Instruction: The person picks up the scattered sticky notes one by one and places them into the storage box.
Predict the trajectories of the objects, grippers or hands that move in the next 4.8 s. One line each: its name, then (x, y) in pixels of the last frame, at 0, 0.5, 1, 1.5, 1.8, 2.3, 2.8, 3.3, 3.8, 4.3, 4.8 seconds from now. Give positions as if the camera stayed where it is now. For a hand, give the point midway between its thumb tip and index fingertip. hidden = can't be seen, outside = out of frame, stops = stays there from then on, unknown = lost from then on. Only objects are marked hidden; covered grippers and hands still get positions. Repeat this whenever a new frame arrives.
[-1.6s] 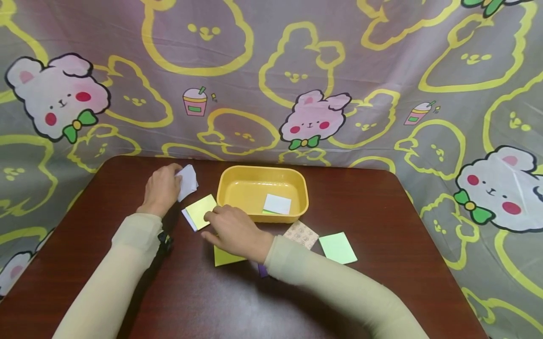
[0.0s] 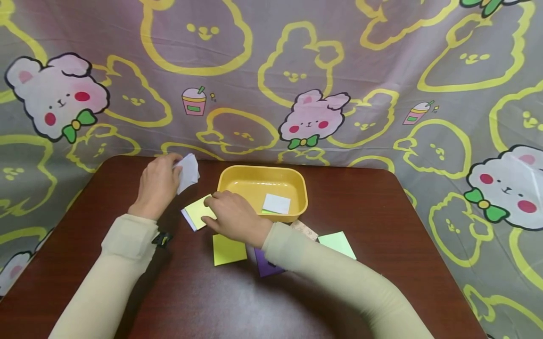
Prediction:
pale lavender sticky note pad: (186, 172) (187, 170) (194, 170) (201, 173) (206, 174) (216, 175) (223, 177) (228, 180) (232, 182) (237, 187) (242, 191)
left hand: (180, 163) (181, 160) (187, 160) (195, 163) (201, 165) (211, 166) (219, 168) (225, 171) (229, 174) (234, 178) (239, 182)
right hand: (204, 213) (211, 206) (217, 202) (228, 200) (233, 197) (240, 194) (248, 194) (252, 193) (255, 194) (260, 195) (262, 195)

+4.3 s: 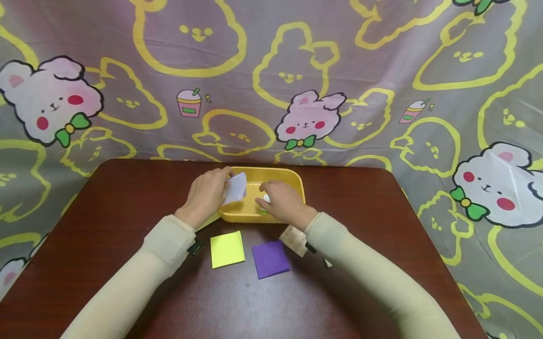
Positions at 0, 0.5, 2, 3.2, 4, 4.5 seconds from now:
pale lavender sticky note pad: (234, 188) (239, 193) (241, 198) (243, 198) (243, 199) (249, 204)
left hand: (231, 180) (236, 184) (235, 189) (236, 186) (237, 188) (244, 192)

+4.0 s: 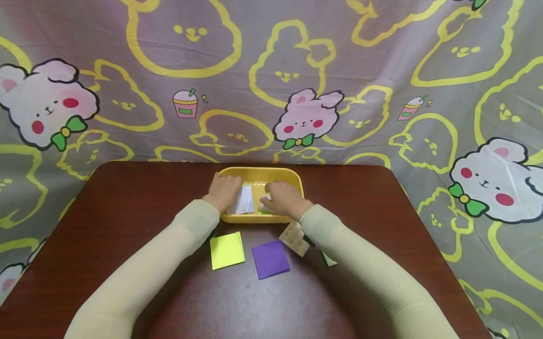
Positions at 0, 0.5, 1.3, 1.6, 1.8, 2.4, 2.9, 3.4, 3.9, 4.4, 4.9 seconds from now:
left hand: (235, 188) (243, 192) (245, 192) (245, 191) (245, 190) (246, 192) (250, 193) (252, 196) (256, 199) (261, 201) (264, 207)
right hand: (263, 197) (263, 197) (262, 196) (262, 199) (262, 199) (262, 203) (265, 203) (268, 205) (275, 208) (281, 208) (287, 210)

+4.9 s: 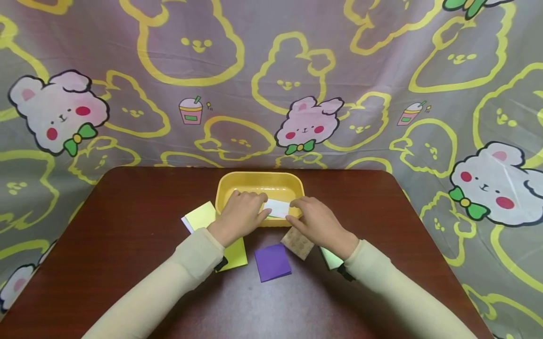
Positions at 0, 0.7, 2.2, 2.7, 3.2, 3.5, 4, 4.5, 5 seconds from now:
left hand: (265, 210) (274, 213) (287, 224) (292, 228) (296, 235) (299, 241) (298, 245) stops
right hand: (288, 213) (298, 216) (317, 225) (322, 232) (327, 237) (327, 238) (326, 244) (327, 247) (329, 249)

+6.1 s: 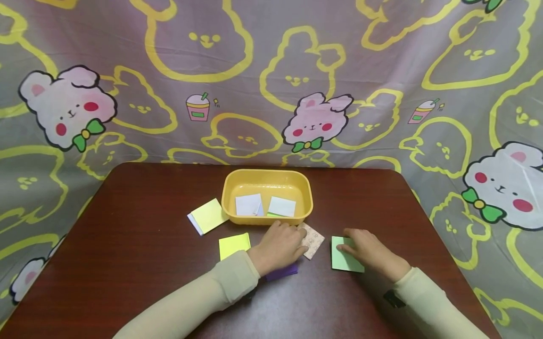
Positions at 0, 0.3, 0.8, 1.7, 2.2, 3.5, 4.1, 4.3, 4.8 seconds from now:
mint green sticky note pad: (347, 253) (346, 253) (345, 253) (346, 248) (345, 244) (343, 234) (336, 231) (335, 229) (331, 227)
left hand: (303, 245) (304, 246) (307, 243) (310, 239) (311, 237) (313, 227) (306, 225) (305, 222) (301, 220)
right hand: (340, 246) (340, 243) (339, 244) (342, 239) (341, 235) (340, 226) (334, 223) (332, 222) (328, 219)

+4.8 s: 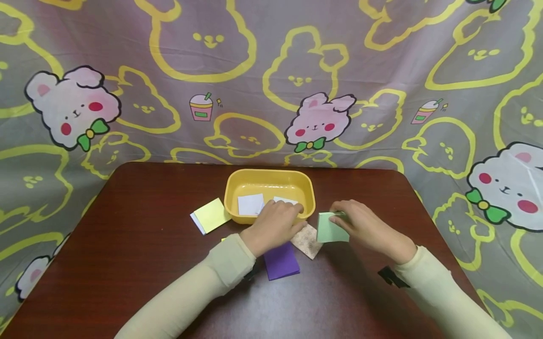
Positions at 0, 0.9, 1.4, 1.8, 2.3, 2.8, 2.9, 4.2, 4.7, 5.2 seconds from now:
mint green sticky note pad: (333, 227) (326, 223) (324, 222) (322, 222) (319, 220) (317, 215) (317, 215) (307, 204) (305, 199) (302, 195)
left hand: (303, 220) (295, 215) (291, 214) (290, 213) (289, 210) (287, 210) (287, 209) (285, 201) (283, 198) (280, 196)
right hand: (330, 219) (324, 215) (320, 214) (317, 214) (316, 211) (316, 207) (316, 206) (306, 195) (304, 189) (300, 187)

